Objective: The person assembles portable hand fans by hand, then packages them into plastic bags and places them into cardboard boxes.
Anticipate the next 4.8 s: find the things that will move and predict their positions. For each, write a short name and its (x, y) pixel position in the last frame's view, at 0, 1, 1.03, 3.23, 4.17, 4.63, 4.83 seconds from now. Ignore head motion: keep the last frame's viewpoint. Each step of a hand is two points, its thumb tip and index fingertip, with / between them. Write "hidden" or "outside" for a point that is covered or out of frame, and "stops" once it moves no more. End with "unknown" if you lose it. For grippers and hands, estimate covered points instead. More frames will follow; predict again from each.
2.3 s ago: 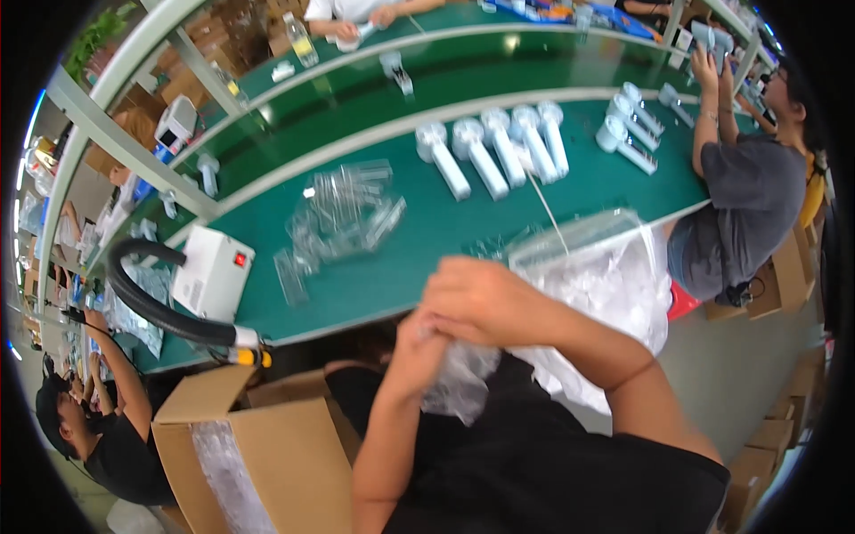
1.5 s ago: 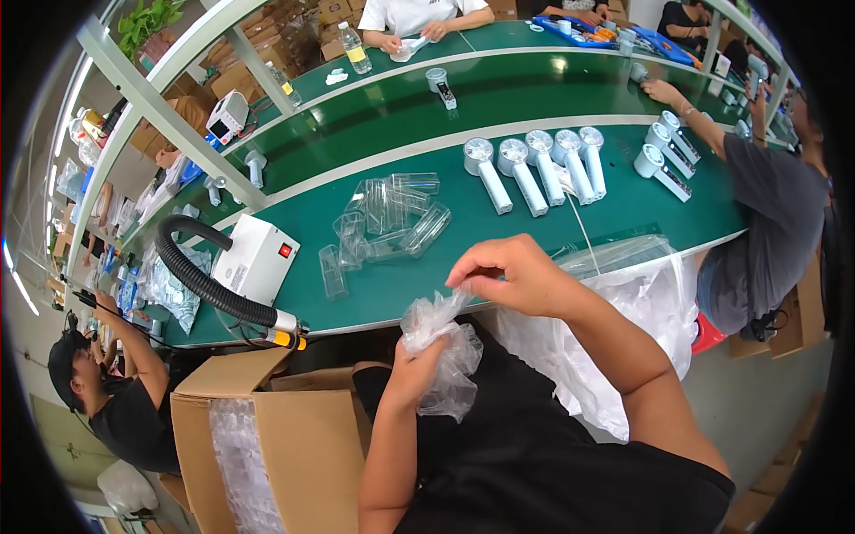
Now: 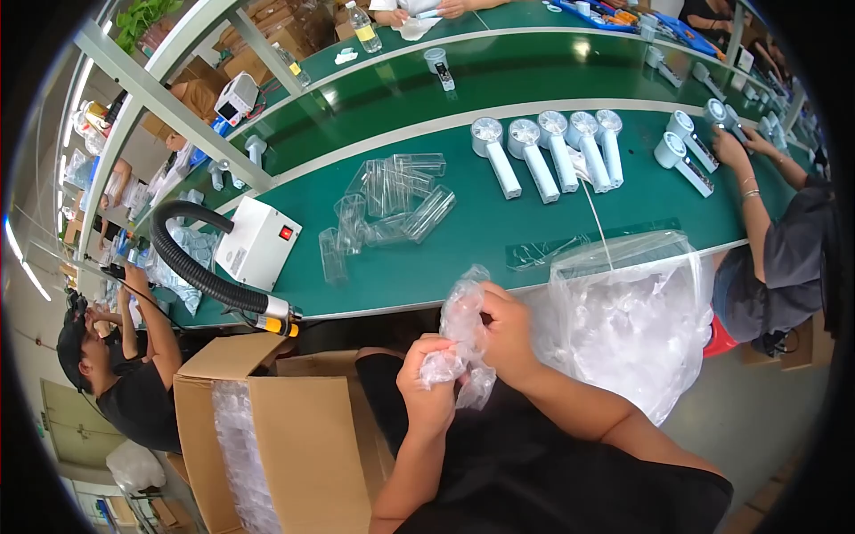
crumpled clear plastic bag: (464, 340) (416, 265) (416, 267) hidden hidden hidden hidden
light blue hand fan: (494, 155) (494, 155) (494, 155) (494, 155) (485, 187) (328, 307) (334, 324)
clear plastic handle cover: hidden hidden hidden hidden (359, 311) (336, 377) (350, 389)
left hand: (458, 354)/(452, 346) (407, 306)/(395, 305) (406, 307)/(393, 307) (454, 350)/(456, 334) (338, 300)/(347, 279) (316, 369)/(322, 345) (324, 378)/(332, 355)
right hand: (459, 319)/(463, 310) (478, 330)/(482, 309) (470, 340)/(472, 320) (611, 311)/(619, 294) (479, 205)/(480, 198) (331, 326)/(332, 312) (325, 308)/(324, 312)

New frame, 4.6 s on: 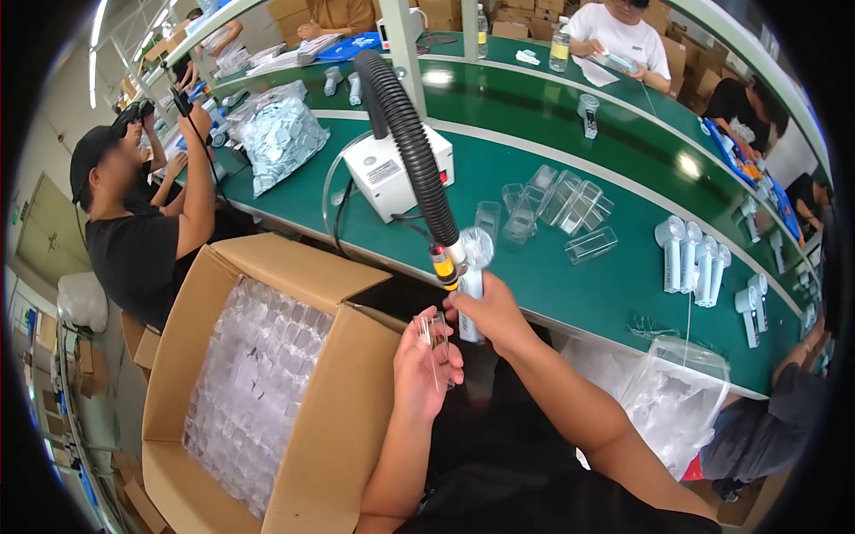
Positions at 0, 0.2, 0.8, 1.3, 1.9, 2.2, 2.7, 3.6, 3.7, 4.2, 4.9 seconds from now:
light blue hand fan: (472, 278) (472, 297) (540, 317) (480, 371) (516, 409) (498, 426) (471, 424) (627, 150) (599, 143) stops
light blue hand fan: (671, 251) (671, 251) (671, 251) (671, 251) (671, 251) (671, 251) (671, 251) (671, 251) (671, 251) (665, 244) (473, 289)
clear plastic handle cover: (436, 350) (446, 370) (490, 384) hidden hidden hidden hidden hidden hidden hidden hidden
clear plastic handle cover: (486, 223) (486, 223) (486, 223) (486, 223) (486, 223) (486, 223) (488, 232) (493, 250) (482, 293) (459, 326) (438, 386)
left hand: (424, 333)/(432, 309) (429, 346)/(439, 326) (477, 363)/(504, 360) (487, 368)/(500, 329) (474, 377)/(487, 353) (470, 377)/(507, 393) (448, 382)/(487, 391) (480, 277)/(474, 236) (469, 325)/(455, 282) (439, 325)/(450, 301) (433, 374)/(438, 353)
right hand: (454, 296)/(455, 282) (464, 277)/(452, 278) (535, 328)/(504, 317) (502, 397)/(508, 349) (551, 424)/(540, 400) (519, 436)/(522, 422) (483, 436)/(506, 424) (629, 157)/(636, 160) (636, 161)/(643, 165) (663, 250)/(674, 257) (482, 280)/(458, 277)

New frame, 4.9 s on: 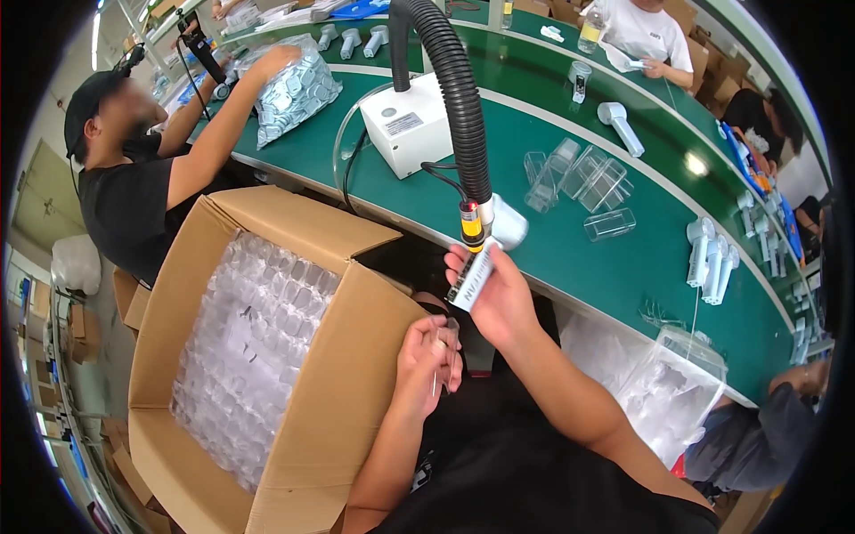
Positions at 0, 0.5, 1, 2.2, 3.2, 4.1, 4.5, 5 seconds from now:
light blue hand fan: (486, 254) (484, 351) (511, 377) (501, 402) (584, 106) (583, 95) stops
light blue hand fan: (699, 248) (699, 248) (699, 248) (699, 248) (699, 248) (696, 238) (589, 237) (498, 254)
clear plastic handle cover: (545, 184) (545, 184) (545, 184) (545, 184) (504, 297) (458, 291) (438, 321) (465, 352)
left hand: (439, 342)/(443, 320) (430, 334)/(489, 323) (417, 350)/(477, 317) (470, 357)/(503, 370) (508, 317)/(484, 279) (441, 265)/(465, 256) (420, 302)/(446, 282) (464, 344)/(468, 320)
right hand: (496, 245)/(470, 240) (497, 390)/(491, 326) (536, 369)/(547, 351) (518, 417)/(520, 404) (587, 130)/(596, 127) (690, 260)/(702, 269) (558, 262)/(556, 248) (479, 266)/(468, 259)

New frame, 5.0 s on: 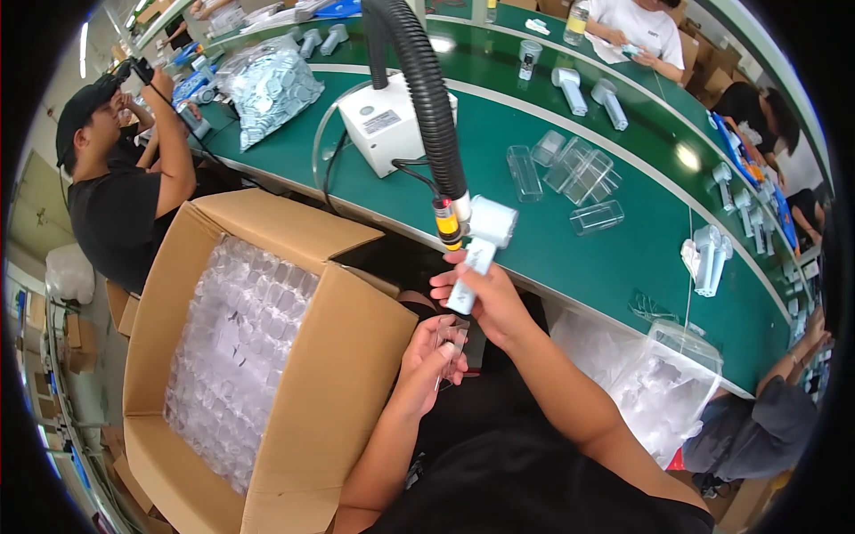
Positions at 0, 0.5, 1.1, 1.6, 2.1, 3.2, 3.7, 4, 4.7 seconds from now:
light blue hand fan: (480, 251) (504, 262) (501, 278) (470, 328) (502, 352) (465, 396) (595, 365) (662, 140) (596, 101)
light blue hand fan: hidden hidden hidden hidden hidden hidden (677, 128) (677, 128) (636, 119)
clear plastic handle cover: (450, 351) (468, 358) (486, 353) hidden hidden hidden hidden hidden hidden
clear plastic handle cover: (524, 174) (524, 174) (524, 174) (524, 174) (524, 174) (524, 174) (524, 174) (524, 174) (436, 282)
left hand: (449, 344)/(453, 319) (455, 350)/(470, 328) (467, 344)/(476, 312) (427, 317)/(468, 290) (400, 333)/(461, 310) (432, 348)/(476, 351) (521, 340)/(560, 329) (540, 216)/(539, 171) (435, 299)/(428, 260)
right hand: (460, 264)/(450, 256) (486, 278)/(472, 264) (491, 303)/(477, 274) (514, 364)/(534, 330) (543, 377)/(542, 341) (481, 420)/(484, 396) (607, 389)/(593, 359) (650, 158)/(653, 166) (631, 111)/(654, 117)

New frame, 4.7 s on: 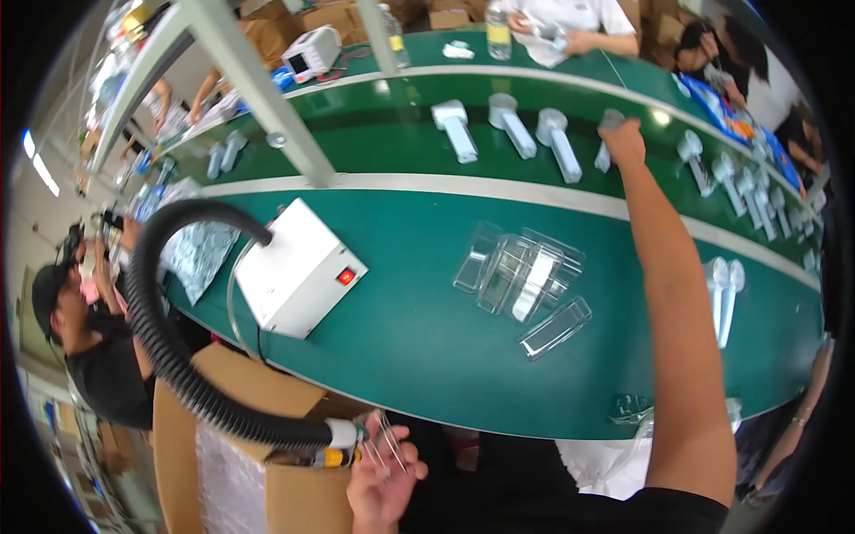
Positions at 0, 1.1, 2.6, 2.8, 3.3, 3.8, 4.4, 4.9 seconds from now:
light blue hand fan: (717, 287) (717, 287) (717, 287) (717, 287) (717, 287) (717, 287) (717, 287) (704, 272)
light blue hand fan: (609, 138) (379, 424) outside (464, 523) (449, 502) (713, 286) (606, 138) (576, 145)
clear plastic handle cover: (383, 445) (390, 492) hidden hidden hidden hidden hidden hidden
clear plastic handle cover: (556, 328) (556, 328) (556, 328) (556, 328) (556, 328) (556, 328) (515, 383) (395, 445)
left hand: (381, 467)/(376, 417) (395, 496)/(389, 470) (385, 508)/(456, 508) (426, 474)/(471, 492) (415, 464)/(453, 468) (555, 400)/(560, 356) (512, 406)/(515, 363) (373, 444)/(402, 418)
right hand: (601, 130)/(630, 126) (376, 405)/(402, 348) outside/(505, 513) (491, 530)/(501, 511) (466, 507)/(480, 493) (687, 328)/(675, 303) (599, 164)/(617, 162) (706, 288)/(720, 296)

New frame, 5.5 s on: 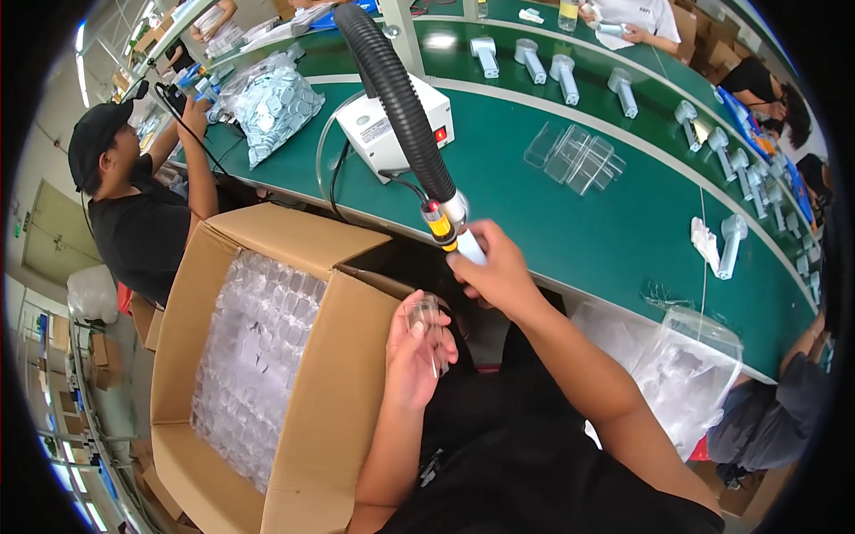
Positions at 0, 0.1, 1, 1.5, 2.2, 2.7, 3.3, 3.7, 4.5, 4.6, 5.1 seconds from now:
light blue hand fan: (464, 240) (453, 236) (483, 369) (512, 392) (474, 392) (591, 338) (647, 107) stops
light blue hand fan: (731, 244) (731, 244) (731, 244) (731, 244) (731, 244) (731, 244) (731, 244) (731, 244) (441, 230) (453, 243) (542, 332)
clear plastic handle cover: (542, 144) (542, 144) (542, 144) (542, 144) (542, 144) (542, 144) (526, 145) (485, 211) (433, 340) (434, 342) (463, 324)
left hand: (419, 324)/(424, 296) (432, 331)/(425, 307) (445, 345)/(489, 307) (437, 355)/(472, 319) (456, 349)/(487, 358) (511, 295)/(548, 290) (516, 157)/(504, 141) (467, 223)/(482, 210) (431, 346)/(430, 303) (441, 341)/(433, 309) (450, 310)/(447, 283)
right hand: (454, 258)/(466, 238) (443, 241)/(449, 234) (499, 373)/(505, 327) (552, 402)/(541, 369) (486, 405)/(495, 384) (620, 352)/(589, 324) (640, 118)/(653, 119) (738, 252)/(747, 258) (434, 238)/(452, 229) (448, 241)/(457, 242) (533, 364)/(512, 330)

